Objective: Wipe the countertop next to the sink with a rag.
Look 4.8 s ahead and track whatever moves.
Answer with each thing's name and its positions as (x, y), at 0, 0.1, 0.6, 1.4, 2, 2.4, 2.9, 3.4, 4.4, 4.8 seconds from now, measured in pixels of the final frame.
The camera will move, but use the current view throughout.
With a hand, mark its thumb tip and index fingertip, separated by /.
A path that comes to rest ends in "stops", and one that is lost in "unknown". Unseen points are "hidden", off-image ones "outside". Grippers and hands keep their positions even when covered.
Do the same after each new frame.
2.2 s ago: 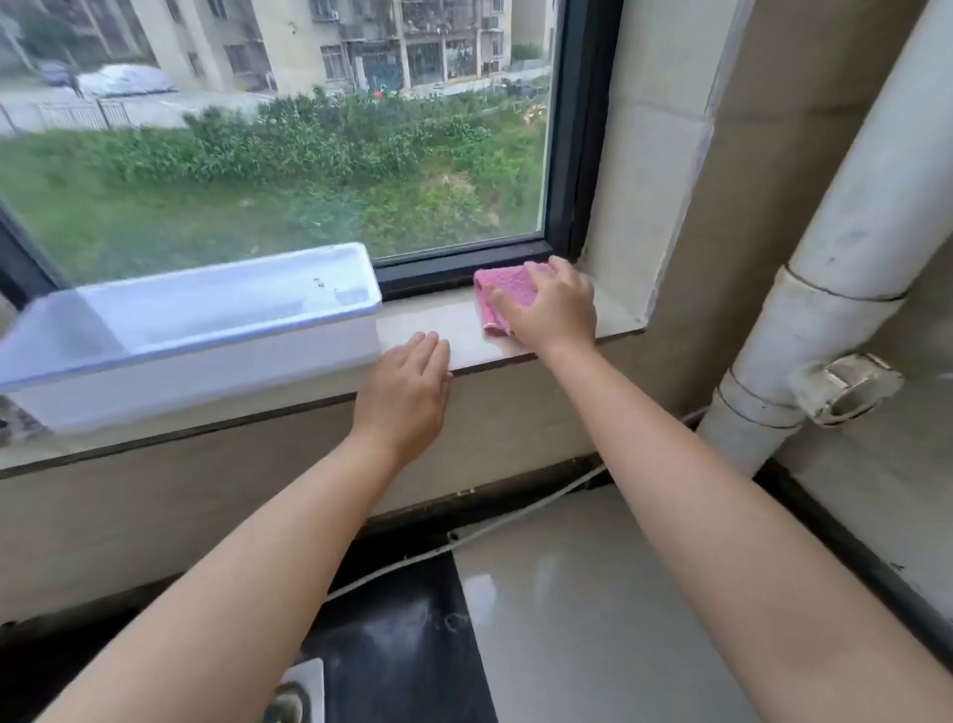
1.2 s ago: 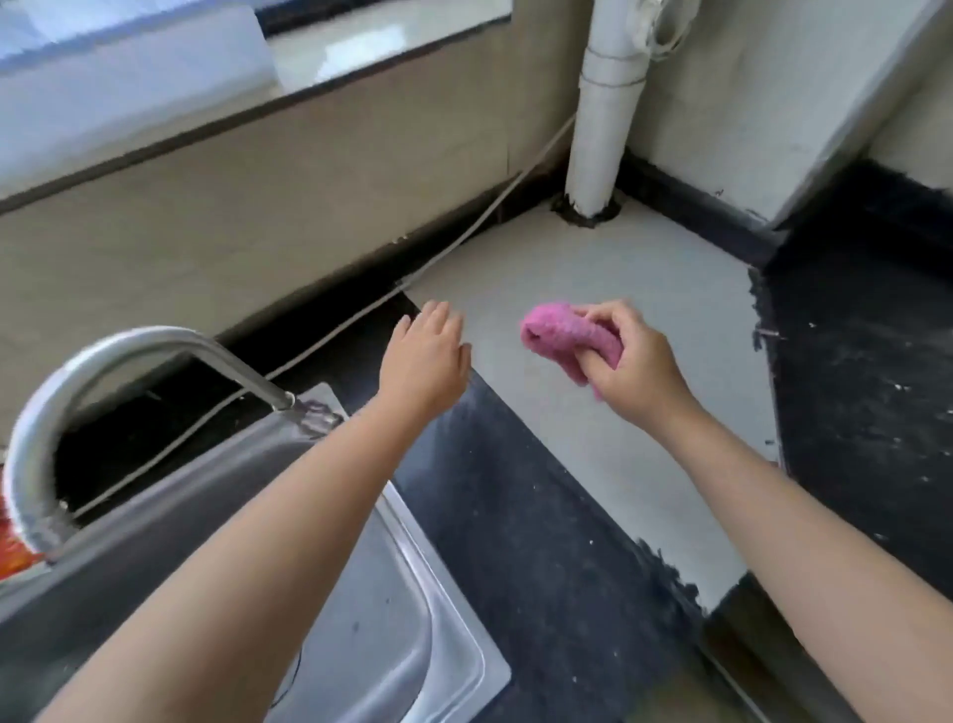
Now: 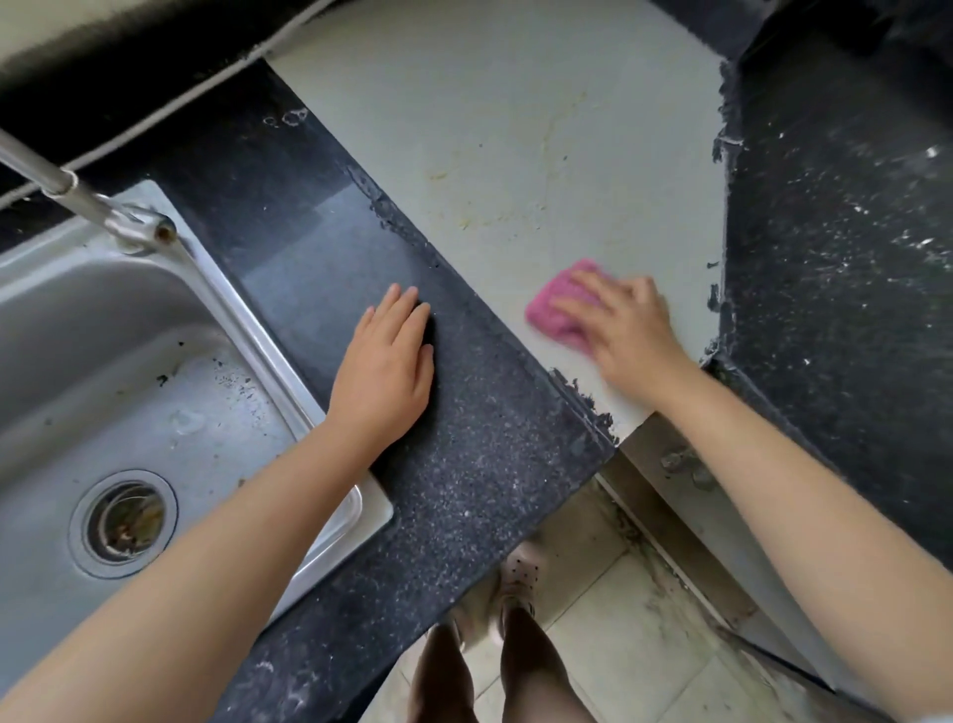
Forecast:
pink cleaning rag: (566, 306) (609, 248) (623, 276) (487, 396) (369, 379) (468, 227) (458, 222) (490, 328) (528, 324) (523, 262)
left hand: (425, 341)/(414, 312) (427, 340)/(416, 311) (494, 323)/(492, 306) (389, 319)/(399, 278) (264, 322)/(260, 313) (270, 325)/(240, 290) (274, 322)/(249, 284) (331, 331)/(316, 307) (361, 344)/(354, 311) (264, 313)/(242, 274)
right hand: (561, 320)/(546, 287) (601, 254)/(595, 235) (661, 299)/(605, 243) (513, 419)/(465, 397) (392, 406)/(346, 382) (486, 241)/(454, 191) (463, 244)/(439, 196) (501, 352)/(464, 316) (535, 343)/(510, 296) (522, 274)/(500, 231)

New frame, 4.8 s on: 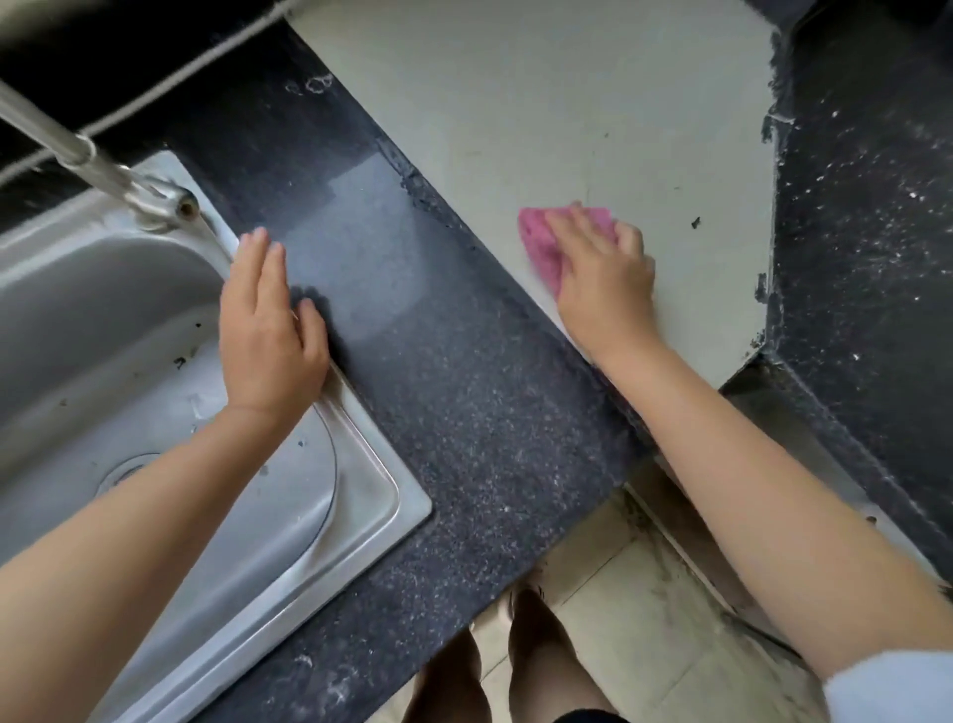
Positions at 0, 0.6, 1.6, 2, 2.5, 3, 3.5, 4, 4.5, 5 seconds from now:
pink cleaning rag: (564, 243) (489, 145) (331, 107) (425, 63) (280, 131) (393, 111) (434, 139) (451, 106) (479, 39) (572, 10)
left hand: (293, 293)/(269, 251) (246, 237)/(256, 220) (267, 170)/(262, 176) (268, 179)/(254, 178) (220, 175)/(225, 155) (262, 181)/(263, 179) (293, 160)/(272, 157) (331, 113)/(307, 90) (331, 112)/(304, 98) (327, 116)/(306, 104)
right hand: (563, 256)/(540, 209) (478, 147)/(474, 108) (337, 124)/(313, 112) (408, 70)/(408, 67) (289, 148)/(229, 135) (421, 120)/(395, 167) (455, 163)/(415, 159) (469, 132)/(433, 98) (484, 56)/(461, 37) (571, 20)/outside

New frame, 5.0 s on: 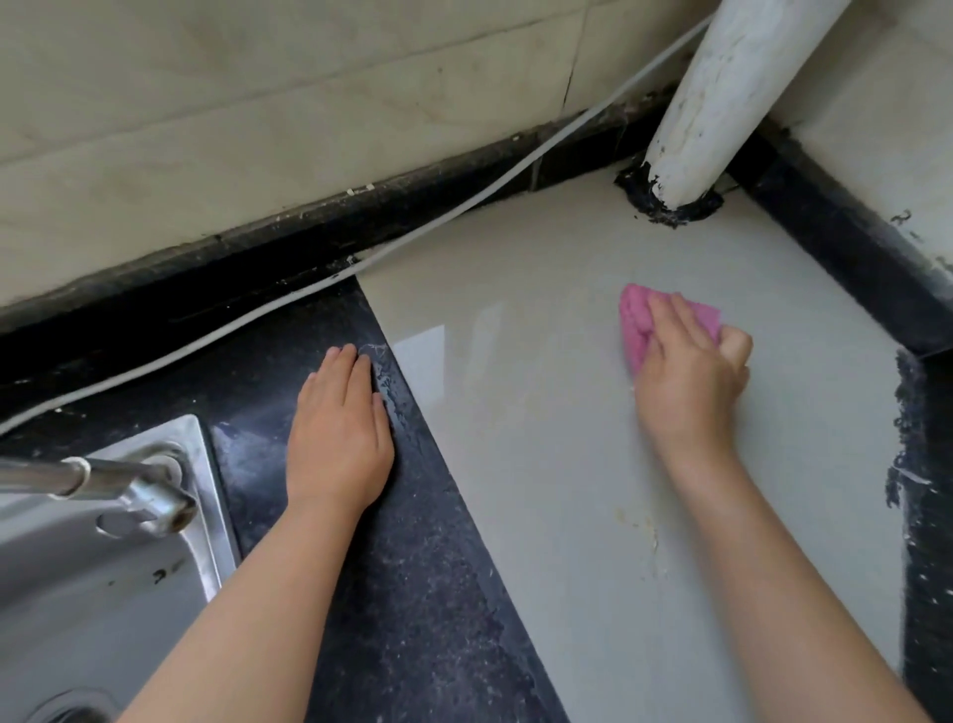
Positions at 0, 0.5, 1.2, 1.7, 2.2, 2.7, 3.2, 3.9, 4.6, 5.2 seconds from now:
pink cleaning rag: (664, 325) (627, 296) (631, 286) (623, 231) (655, 307) (614, 413) (592, 452) (621, 525) (595, 541) (758, 648)
left hand: (369, 394)/(354, 361) (368, 395)/(352, 363) (370, 394)/(353, 362) (375, 393)/(353, 359) (378, 394)/(353, 357) (396, 416)/(378, 383) (487, 466)/(467, 426) (496, 465)/(487, 431) (453, 568)/(442, 515) (555, 655)/(545, 590)
right hand: (662, 339)/(645, 300) (623, 311)/(610, 270) (622, 299)/(610, 277) (608, 250)/(608, 214) (652, 329)/(638, 287) (614, 440)/(593, 402) (591, 499)/(571, 451) (643, 571)/(595, 507) (582, 580)/(572, 537) (731, 708)/(735, 598)

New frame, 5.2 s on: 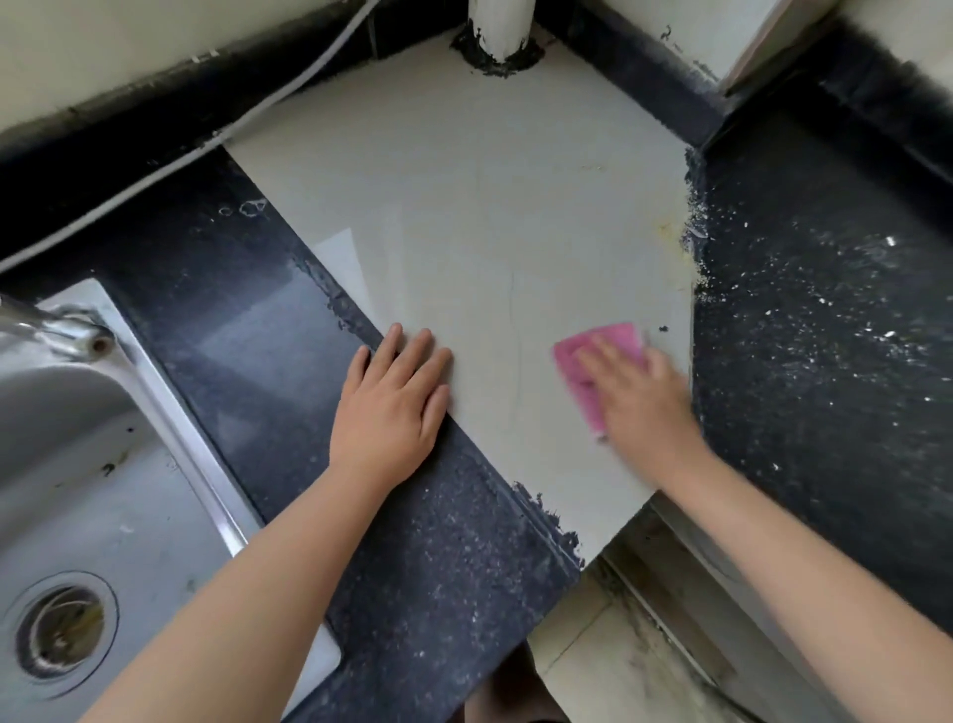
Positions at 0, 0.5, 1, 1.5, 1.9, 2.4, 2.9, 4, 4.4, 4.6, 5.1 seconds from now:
pink cleaning rag: (600, 370) (516, 456) (552, 397) (528, 434) (428, 578) (511, 417) (653, 285) (619, 228) (698, 252) (709, 287) (736, 288)
pile of pale yellow crumbs: (683, 250) (683, 250) (683, 250) (683, 250) (683, 250) (683, 250) (683, 250) (683, 250) (756, 266) (749, 262) (759, 253)
left hand: (440, 385)/(436, 361) (436, 373)/(433, 334) (285, 453)/(291, 457) (284, 477)/(283, 448) (306, 491)/(303, 450) (408, 384)/(395, 358) (478, 265)/(454, 245) (446, 224)/(430, 227) (446, 219)/(434, 234) (478, 222)/(450, 230) (546, 250)/(516, 248)
right hand: (592, 422)/(578, 337) (516, 477)/(493, 438) (572, 392)/(542, 370) (513, 437)/(506, 417) (410, 595)/(403, 572) (495, 402)/(485, 400) (652, 277)/(631, 262) (609, 240)/(601, 229) (691, 260)/(677, 249) (702, 308)/(681, 293) (728, 299)/(692, 289)

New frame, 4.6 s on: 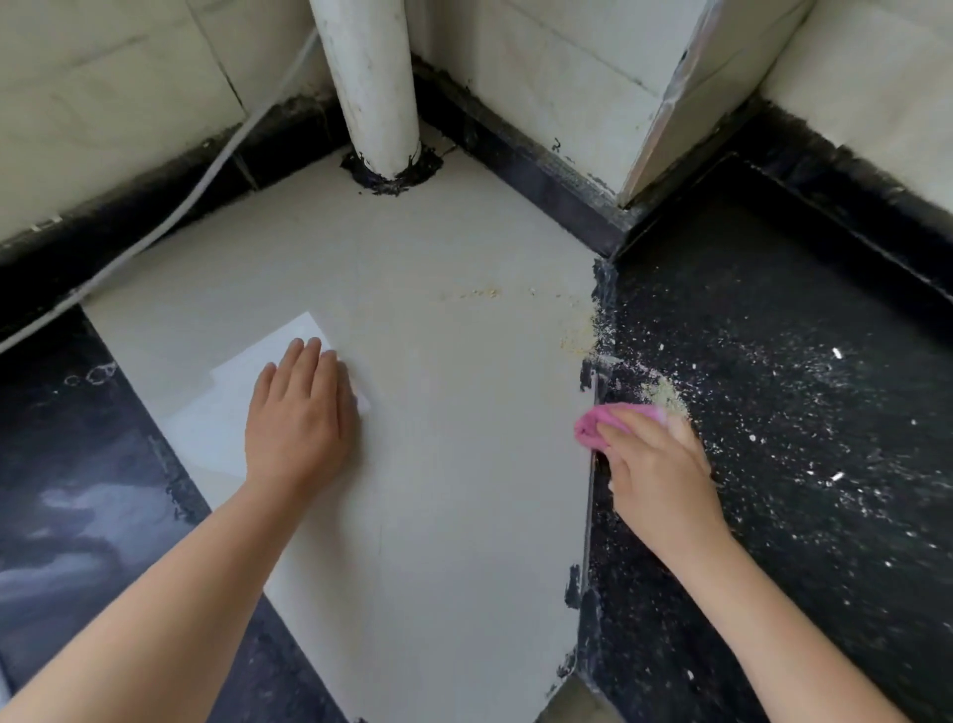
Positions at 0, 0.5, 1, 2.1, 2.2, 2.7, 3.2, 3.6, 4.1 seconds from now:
pink cleaning rag: (618, 428) (642, 438) (651, 440) (457, 253) (516, 264) (604, 322) (627, 338) (656, 390) (669, 419)
pile of pale yellow crumbs: (666, 395) (669, 393) (660, 408) (660, 408) (660, 408) (677, 408) (667, 448) (667, 448) (676, 444)
left hand: (336, 381)/(324, 377) (418, 405)/(401, 388) (414, 404)/(401, 392) (257, 352)/(257, 347) (299, 344)/(296, 336) (446, 338)/(439, 323) (455, 341)/(443, 325) stops
right hand: (612, 453)/(587, 435) (634, 451)/(593, 437) (651, 439)/(606, 436) (440, 282)/(442, 237) (499, 295)/(506, 247) (598, 358)/(579, 306) (637, 355)/(587, 328) (663, 405)/(608, 377) (675, 421)/(622, 402)

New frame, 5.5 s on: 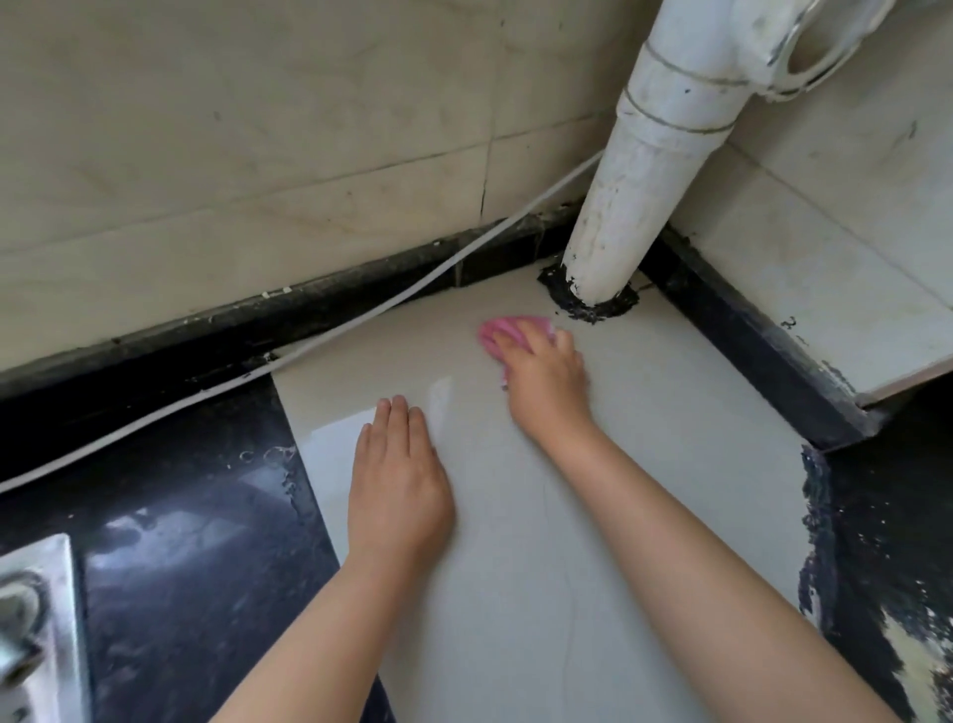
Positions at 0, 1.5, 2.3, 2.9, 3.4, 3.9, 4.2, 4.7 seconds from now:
pink cleaning rag: (515, 338) (706, 392) outside outside outside outside outside outside
pile of pale yellow crumbs: (916, 666) (916, 666) (916, 666) (916, 666) outside outside stops
left hand: (415, 455)/(407, 431) (633, 483)/(594, 416) (712, 543)/(692, 468) (730, 603)/(688, 560) (740, 656)/(719, 601) (709, 695)/(703, 636) (730, 710)/(702, 640) outside/(734, 625)
right hand: (514, 372)/(488, 330) (693, 421)/(688, 370) (916, 573)/(931, 528) outside outside outside outside outside

